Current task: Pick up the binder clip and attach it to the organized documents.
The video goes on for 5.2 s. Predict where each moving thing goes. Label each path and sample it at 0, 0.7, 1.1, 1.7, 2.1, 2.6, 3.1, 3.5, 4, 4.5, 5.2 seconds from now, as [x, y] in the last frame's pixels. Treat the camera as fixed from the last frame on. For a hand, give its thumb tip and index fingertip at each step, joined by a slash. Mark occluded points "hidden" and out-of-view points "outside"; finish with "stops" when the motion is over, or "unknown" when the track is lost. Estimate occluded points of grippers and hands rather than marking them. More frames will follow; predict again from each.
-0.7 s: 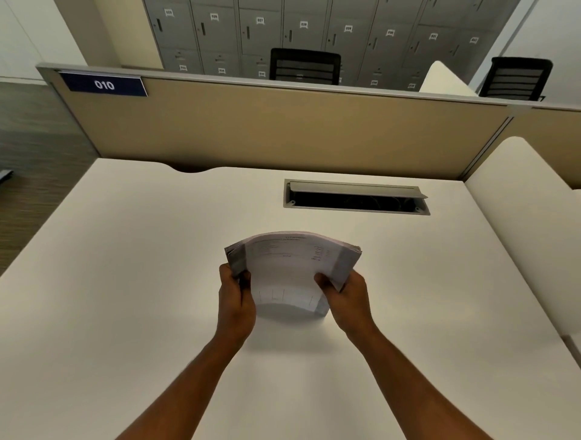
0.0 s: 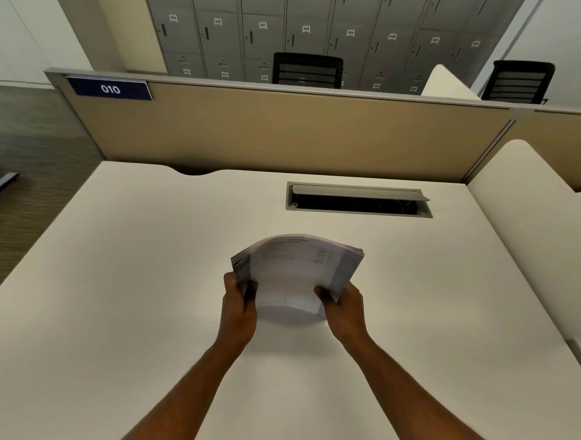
stack of printed documents: [293, 272] [285, 319] [285, 329] [278, 332] [277, 333] [277, 333] [279, 333] [285, 334] [288, 337] [293, 338] [296, 339]
black binder clip: hidden [349, 296] [349, 296] [349, 296] [348, 296] [340, 289] [318, 281] [283, 264] [274, 259] [273, 259] [269, 265]
left hand: [251, 282]/[250, 274] [246, 300]/[252, 299] [247, 309]/[251, 311] [249, 317]/[246, 317] [248, 316]/[247, 315] [249, 316]/[247, 315] [251, 318]/[251, 315] [255, 319]/[256, 315] [259, 322]/[260, 317] [263, 320]/[262, 318] [266, 319]/[266, 316]
right hand: [318, 288]/[322, 281] [315, 307]/[316, 299] [312, 318]/[313, 311] [320, 314]/[322, 310] [355, 288]/[363, 285] [350, 283]/[350, 291] [324, 277]/[332, 267] [287, 259]/[300, 243] [280, 253]/[288, 237] [280, 250]/[284, 235] [273, 254]/[276, 241]

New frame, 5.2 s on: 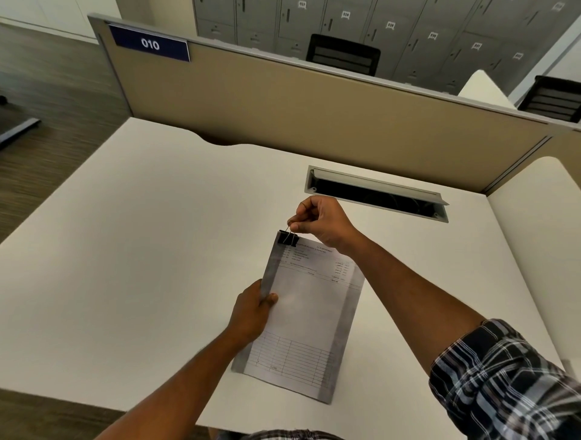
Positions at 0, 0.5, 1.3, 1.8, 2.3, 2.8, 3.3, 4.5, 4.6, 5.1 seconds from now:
stack of printed documents: [302, 313] [302, 313] [302, 310] [305, 299] [319, 250] [308, 257] [287, 235] [272, 181] stops
black binder clip: [288, 239] [286, 238] [283, 236] [280, 227] [275, 213] [266, 222] [262, 177] [258, 141] stops
left hand: [276, 290]/[276, 288] [277, 290]/[276, 289] [276, 289]/[274, 290] [277, 283]/[279, 275] [275, 253]/[279, 245] [259, 272]/[263, 266] [245, 240]/[254, 242] [243, 186]/[239, 180] stops
right hand: [293, 229]/[298, 216] [291, 230]/[295, 218] [311, 212]/[317, 211] [332, 281]/[330, 272] [347, 260]/[355, 251] [334, 284]/[336, 266] [317, 253]/[323, 244] [295, 197]/[300, 199] [296, 197]/[299, 200] [298, 197]/[301, 195]

